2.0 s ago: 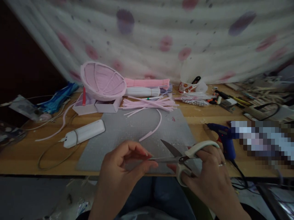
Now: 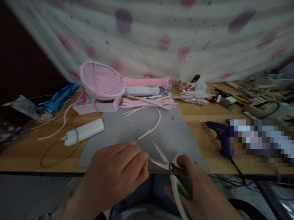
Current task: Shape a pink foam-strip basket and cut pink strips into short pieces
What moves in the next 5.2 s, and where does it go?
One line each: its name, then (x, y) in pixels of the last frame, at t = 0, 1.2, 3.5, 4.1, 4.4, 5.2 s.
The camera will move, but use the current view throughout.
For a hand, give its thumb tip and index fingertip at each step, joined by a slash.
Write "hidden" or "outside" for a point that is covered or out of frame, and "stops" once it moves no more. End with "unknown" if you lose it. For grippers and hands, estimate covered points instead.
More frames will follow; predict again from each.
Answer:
white-handled scissors: (172, 167) (174, 156) (171, 159) (180, 168) (183, 168) (194, 157)
left hand: (142, 155)/(146, 159) (121, 154)/(125, 144) (126, 164)/(127, 150) (138, 170)/(146, 176) (139, 171)/(146, 178) (111, 154)/(111, 162)
right hand: (170, 184)/(173, 170) (171, 162)/(179, 153) (176, 162)/(178, 154) (189, 170)/(186, 163) (191, 171)/(190, 164) (199, 163)/(205, 155)

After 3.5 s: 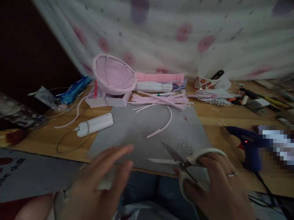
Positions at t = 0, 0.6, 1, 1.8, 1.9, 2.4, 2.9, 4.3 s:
white-handled scissors: (183, 165) (195, 178) (198, 179) (213, 168) (210, 171) (206, 176) (223, 176) (211, 165)
left hand: (134, 165)/(136, 151) (147, 173)/(155, 182) (148, 174)/(155, 183) (119, 152)/(119, 160) (143, 159)/(145, 174) (156, 169)/(163, 174) (122, 148)/(124, 160) unknown
right hand: (189, 169)/(192, 161) (206, 182)/(203, 173) (210, 185)/(208, 175) (220, 176)/(229, 168) (216, 178)/(223, 168) (217, 183)/(219, 171) (232, 181)/(241, 174) (218, 173)/(224, 165)

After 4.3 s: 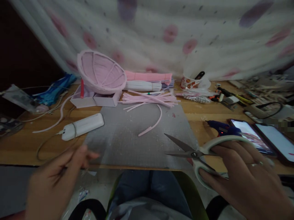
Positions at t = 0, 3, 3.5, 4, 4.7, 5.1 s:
white-handled scissors: (195, 155) (183, 155) (176, 150) (174, 149) (176, 155) (176, 153)
long curved pink strip: (159, 120) (176, 121) (183, 132) (180, 134) (183, 138) (183, 136)
short pink strip pieces: (145, 131) (160, 130) (166, 144) (162, 148) stops
right hand: (201, 160)/(205, 154) (190, 176)/(183, 176) (172, 180)/(164, 145) (161, 168)/(174, 150) (166, 181)/(173, 148) (168, 177)/(173, 149)

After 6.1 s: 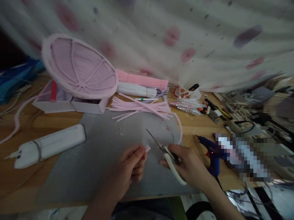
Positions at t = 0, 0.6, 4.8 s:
white-handled scissors: (166, 152) (156, 143) (156, 142)
short pink strip pieces: (147, 149) (139, 153) hidden
left hand: (150, 144)/(142, 161) (145, 145)/(146, 156) unknown
right hand: (159, 156)/(173, 163) (153, 167)/(152, 151) (248, 167)/(255, 149)

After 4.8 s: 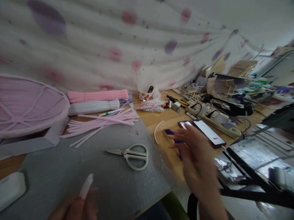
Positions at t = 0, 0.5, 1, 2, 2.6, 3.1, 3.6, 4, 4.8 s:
long curved pink strip: (155, 130) (158, 125) (114, 150) outside (156, 214) (141, 202) (136, 195) (136, 197) (140, 194)
short pink strip pieces: hidden hidden (93, 190) (103, 201) (103, 201) (114, 200) (126, 206) (124, 205) (128, 216)
right hand: (185, 143)/(184, 126) (151, 135)/(155, 131) (116, 170)/(125, 176) (125, 219)/outside (138, 210)/(135, 217) (133, 201)/(132, 204) (131, 196)/(134, 202) (129, 208)/(130, 207) (134, 200)/(136, 201)

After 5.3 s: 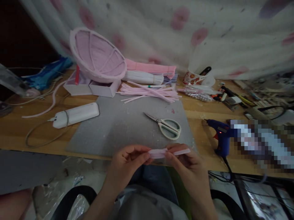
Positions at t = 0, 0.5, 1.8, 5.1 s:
long curved pink strip: (180, 152) (179, 157) (171, 161) hidden
short pink strip pieces: (157, 152) (155, 146) (158, 154) (113, 142)
left hand: (150, 152)/(150, 151) (145, 151)/(151, 146) (150, 154)/(152, 154) (110, 130)/(114, 130)
right hand: (166, 152)/(168, 154) (168, 155)/(169, 153) (163, 159)/(162, 153) (178, 80)/(168, 83)

